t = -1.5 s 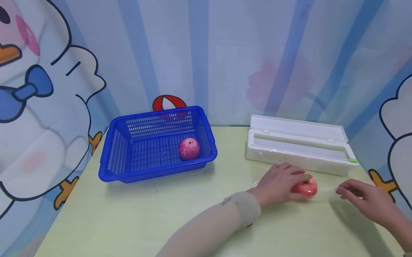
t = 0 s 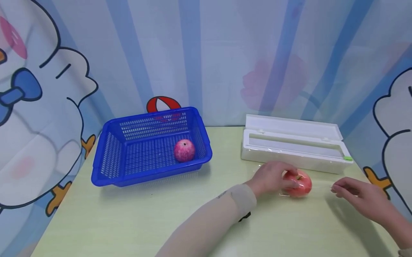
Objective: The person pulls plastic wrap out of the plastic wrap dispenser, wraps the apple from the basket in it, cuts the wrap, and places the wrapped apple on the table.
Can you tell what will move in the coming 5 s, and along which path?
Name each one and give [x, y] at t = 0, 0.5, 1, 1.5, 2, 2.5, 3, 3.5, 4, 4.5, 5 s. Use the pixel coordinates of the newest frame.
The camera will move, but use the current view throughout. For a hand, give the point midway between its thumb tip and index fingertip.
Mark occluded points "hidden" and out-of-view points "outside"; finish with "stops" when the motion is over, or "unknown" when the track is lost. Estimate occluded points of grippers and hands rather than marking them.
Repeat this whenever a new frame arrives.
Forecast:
red apple: [297, 183] [297, 183] [296, 182] [297, 182] [298, 181] [297, 181] [296, 179] [297, 179] [299, 177] [299, 175] [300, 173]
clear plastic wrap sheet: [306, 180] [303, 179] [298, 177] [299, 177] [298, 177] [298, 177] [297, 175] [297, 174] [300, 173] [299, 171] [300, 169]
right hand: [321, 184] [317, 174] [297, 185] [295, 184] [296, 184] [295, 184] [295, 179] [293, 176] [296, 171] [294, 168] [295, 174]

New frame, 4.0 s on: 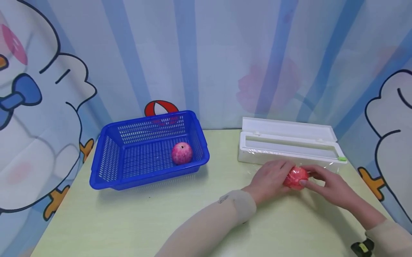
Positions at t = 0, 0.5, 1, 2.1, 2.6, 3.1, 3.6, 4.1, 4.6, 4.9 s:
red apple: [295, 178] [295, 176] [295, 174] [293, 168] [295, 168] [295, 168] [299, 164] [300, 162] stops
clear plastic wrap sheet: [295, 173] [295, 171] [295, 169] [293, 164] [295, 164] [295, 164] [300, 161] stops
left hand: [286, 174] [287, 173] [286, 171] [285, 163] [286, 164] [286, 160] [288, 163] [290, 160] stops
right hand: [292, 172] [290, 169] [291, 175] [288, 168] [289, 168] [289, 167] [290, 162] [292, 159] [292, 157] [295, 156]

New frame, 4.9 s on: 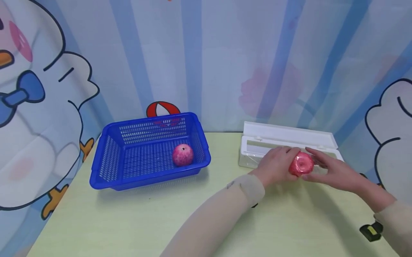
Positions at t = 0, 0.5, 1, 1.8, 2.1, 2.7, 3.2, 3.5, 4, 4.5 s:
red apple: [301, 164] [302, 160] [301, 157] [300, 155] [301, 153] [302, 145] [306, 132] [309, 124] [316, 111] [323, 100]
clear plastic wrap sheet: [301, 162] [302, 158] [301, 155] [300, 153] [301, 151] [302, 145] [306, 135] [309, 128] [314, 117] [320, 109]
left hand: [291, 162] [294, 159] [295, 155] [290, 150] [287, 150] [289, 144] [292, 134] [295, 127] [300, 115] [305, 106]
right hand: [295, 160] [297, 163] [294, 158] [293, 154] [293, 152] [294, 144] [296, 132] [299, 125] [305, 114] [311, 105]

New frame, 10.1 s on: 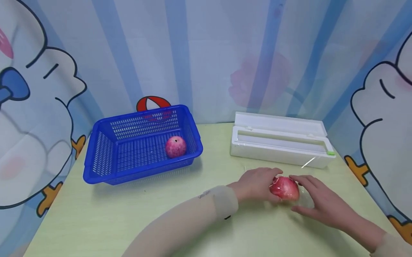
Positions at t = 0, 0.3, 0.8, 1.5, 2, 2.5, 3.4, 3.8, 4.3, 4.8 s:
red apple: [285, 190] [285, 187] [284, 183] [282, 175] [281, 172] [281, 166] [282, 164] [284, 162] [287, 154] [294, 140]
clear plastic wrap sheet: [285, 179] [285, 177] [284, 175] [283, 170] [282, 167] [283, 164] [283, 162] [285, 161] [288, 153] [295, 140]
left hand: [275, 183] [275, 181] [278, 178] [273, 167] [273, 160] [275, 162] [274, 162] [275, 159] [279, 150] [280, 140]
right hand: [282, 189] [281, 184] [279, 176] [280, 172] [277, 171] [276, 163] [280, 162] [281, 162] [284, 154] [288, 142]

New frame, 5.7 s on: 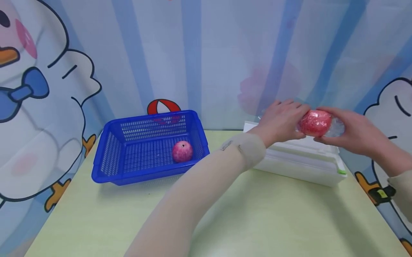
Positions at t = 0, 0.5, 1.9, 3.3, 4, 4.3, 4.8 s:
red apple: [315, 123] [320, 121] [291, 195] stops
clear plastic wrap sheet: [314, 128] [319, 127] [292, 183] [291, 188] stops
left hand: [300, 126] [302, 125] [281, 188] [270, 179] [260, 185] [259, 186] [256, 185]
right hand: [308, 127] [312, 126] [290, 192] [307, 198] [304, 204] [305, 207] [309, 203]

